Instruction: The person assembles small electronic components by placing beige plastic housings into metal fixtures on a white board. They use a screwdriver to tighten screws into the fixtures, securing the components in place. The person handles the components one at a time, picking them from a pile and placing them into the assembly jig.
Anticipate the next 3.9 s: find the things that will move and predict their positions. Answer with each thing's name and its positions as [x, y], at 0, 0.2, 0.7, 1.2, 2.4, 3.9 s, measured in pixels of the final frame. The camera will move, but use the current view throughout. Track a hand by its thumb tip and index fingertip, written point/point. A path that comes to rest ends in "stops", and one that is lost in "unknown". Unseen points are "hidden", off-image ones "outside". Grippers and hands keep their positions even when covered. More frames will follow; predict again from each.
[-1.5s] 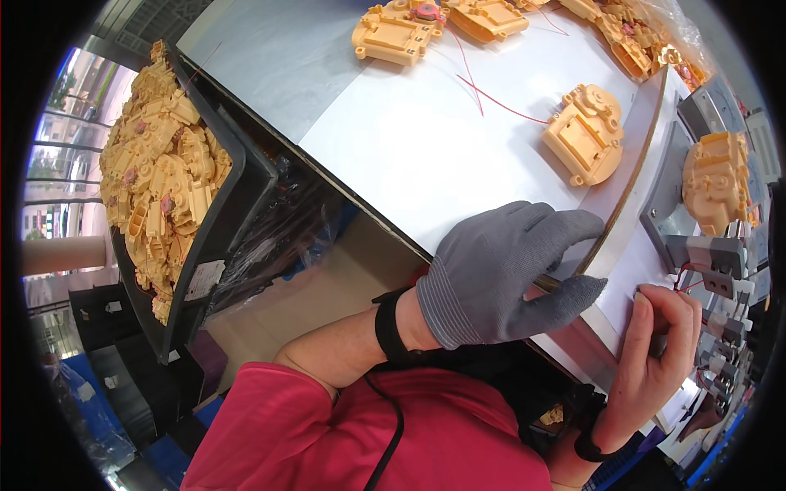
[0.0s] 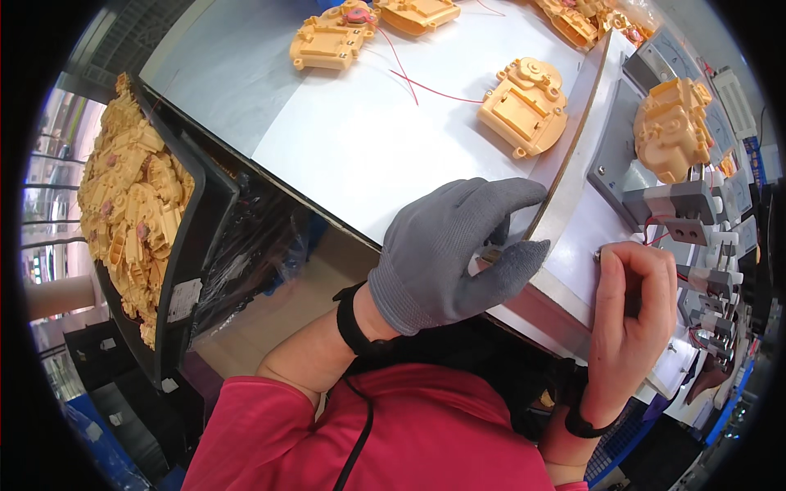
beige plastic gearbox housing: [672, 128] [672, 128] [672, 128] [672, 128] [672, 128] [655, 107]
right hand: [609, 258]/[615, 256] [606, 264]/[632, 245] [601, 261]/[617, 253] [597, 263]/[609, 247] [590, 260]/[601, 242] [614, 257]/[667, 206]

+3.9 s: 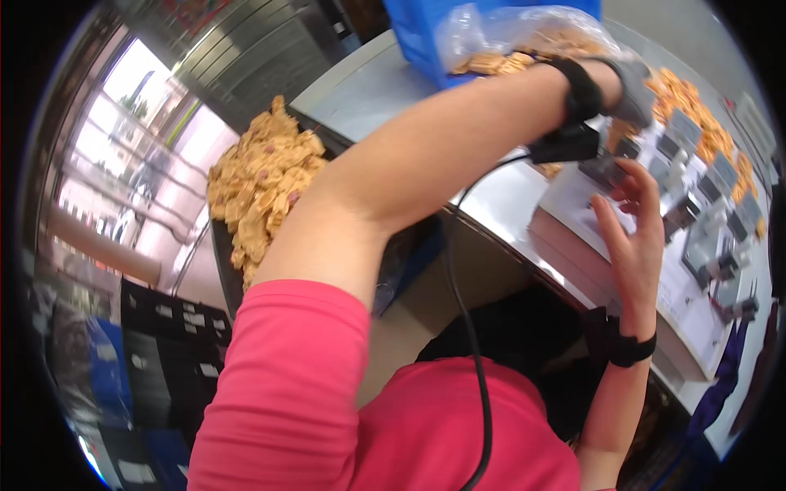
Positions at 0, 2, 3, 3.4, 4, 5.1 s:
beige plastic gearbox housing: hidden [429, 111] [498, 111] [505, 99] [528, 87] [555, 100]
left hand: [641, 131]/[630, 102] [433, 114]/[424, 98] [475, 119]/[485, 104] [479, 117]/[491, 107] [510, 121]/[516, 85] [531, 125]/[533, 90]

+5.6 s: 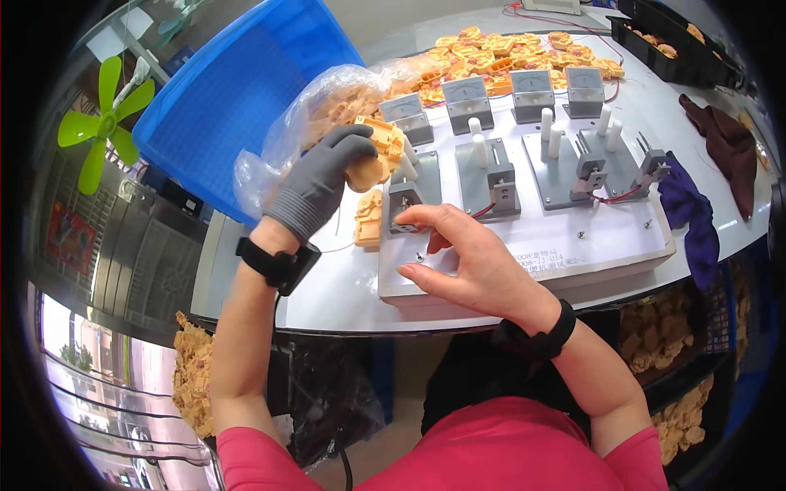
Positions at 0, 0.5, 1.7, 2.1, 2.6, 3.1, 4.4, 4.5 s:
beige plastic gearbox housing: [375, 152] [409, 160] [406, 158] [406, 158] [406, 158] [406, 158] [409, 167] [411, 166]
beige plastic gearbox housing: [368, 217] [368, 217] [310, 231] [304, 273] [306, 297] [333, 281] [352, 282] [353, 283]
left hand: [347, 162]/[368, 151] [383, 169]/[429, 147] [298, 226]/[303, 209] [290, 275]/[300, 252] [279, 296]/[302, 276] [329, 281]/[322, 271] unknown
right hand: [408, 274]/[404, 219] [413, 270]/[410, 218] [431, 250]/[437, 245] [438, 236]/[438, 237] [429, 248]/[435, 245] [430, 169]/[432, 162] [394, 178]/[419, 161] [397, 176]/[420, 164]

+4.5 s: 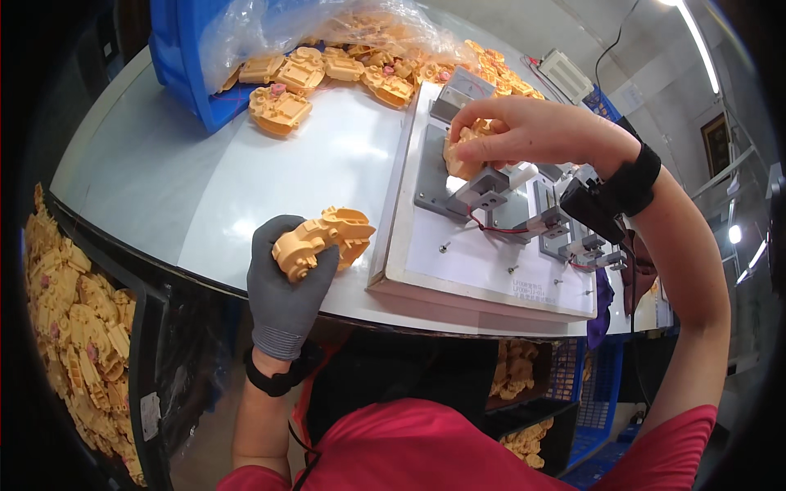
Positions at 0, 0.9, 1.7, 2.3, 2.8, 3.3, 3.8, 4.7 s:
beige plastic gearbox housing: [323, 242] [324, 240] [342, 208] [504, 166] [566, 134] [568, 121] [540, 146] [532, 171]
left hand: [331, 252]/[297, 223] [330, 248]/[298, 220] [286, 226]/[316, 201] [438, 147]/[455, 130] [524, 149]/[512, 87] [535, 121]/[535, 85] [505, 128]/[532, 139] [292, 126]/[292, 67]
right hand: [460, 150]/[461, 147] [457, 155]/[456, 142] [598, 252]/[596, 217] [535, 250]/[546, 216] [535, 256]/[535, 227] [535, 262]/[538, 231] [538, 262]/[539, 229] [532, 255]/[533, 250]

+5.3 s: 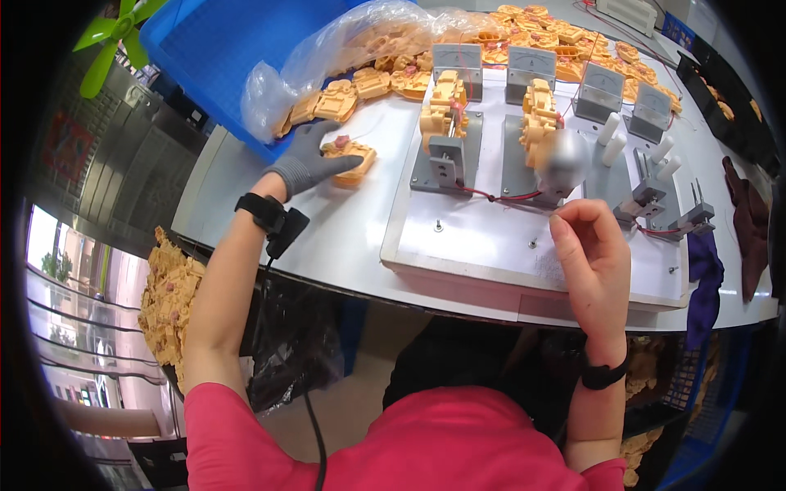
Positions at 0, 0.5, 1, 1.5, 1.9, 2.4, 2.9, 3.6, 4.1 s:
beige plastic gearbox housing: [350, 163] [371, 196] [312, 167] [383, 51] [504, 22] [536, 39] [569, 82] [600, 152] [610, 140]
left hand: [359, 161]/[336, 125] [376, 195]/[359, 165] [289, 154]/[320, 169] [354, 45]/[425, 85] outside/[518, 50] [483, 66]/[544, 33] [606, 79]/[560, 57] [615, 141]/[610, 110] [358, 228]/[356, 193]
right hand: [555, 226]/[559, 222] [554, 222]/[556, 218] [663, 218]/[667, 198] [631, 212]/[639, 191] [632, 216]/[637, 191] [636, 222]/[636, 214] [627, 222]/[630, 213] [620, 222]/[626, 208] [625, 221]/[626, 220]

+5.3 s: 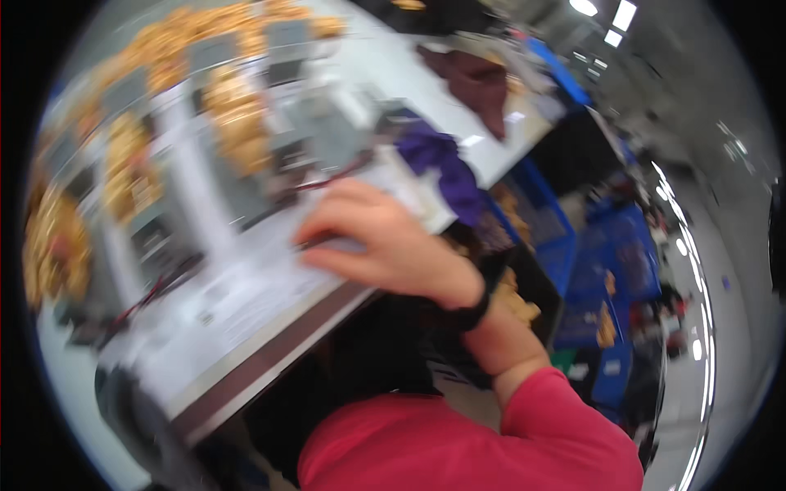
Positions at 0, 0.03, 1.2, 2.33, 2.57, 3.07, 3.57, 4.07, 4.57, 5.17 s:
left hand: [139, 390]/[118, 360] [136, 391]/[117, 365] [138, 376]/[115, 358] [122, 365]/[109, 342] unknown
right hand: [321, 254]/[317, 237] [312, 257]/[310, 242] [302, 253]/[310, 243] [208, 311]/[211, 297] [173, 306]/[184, 299] [181, 313]/[187, 298] [238, 306]/[219, 283] [247, 310]/[225, 286] [212, 326]/[205, 308] [216, 328]/[206, 308]

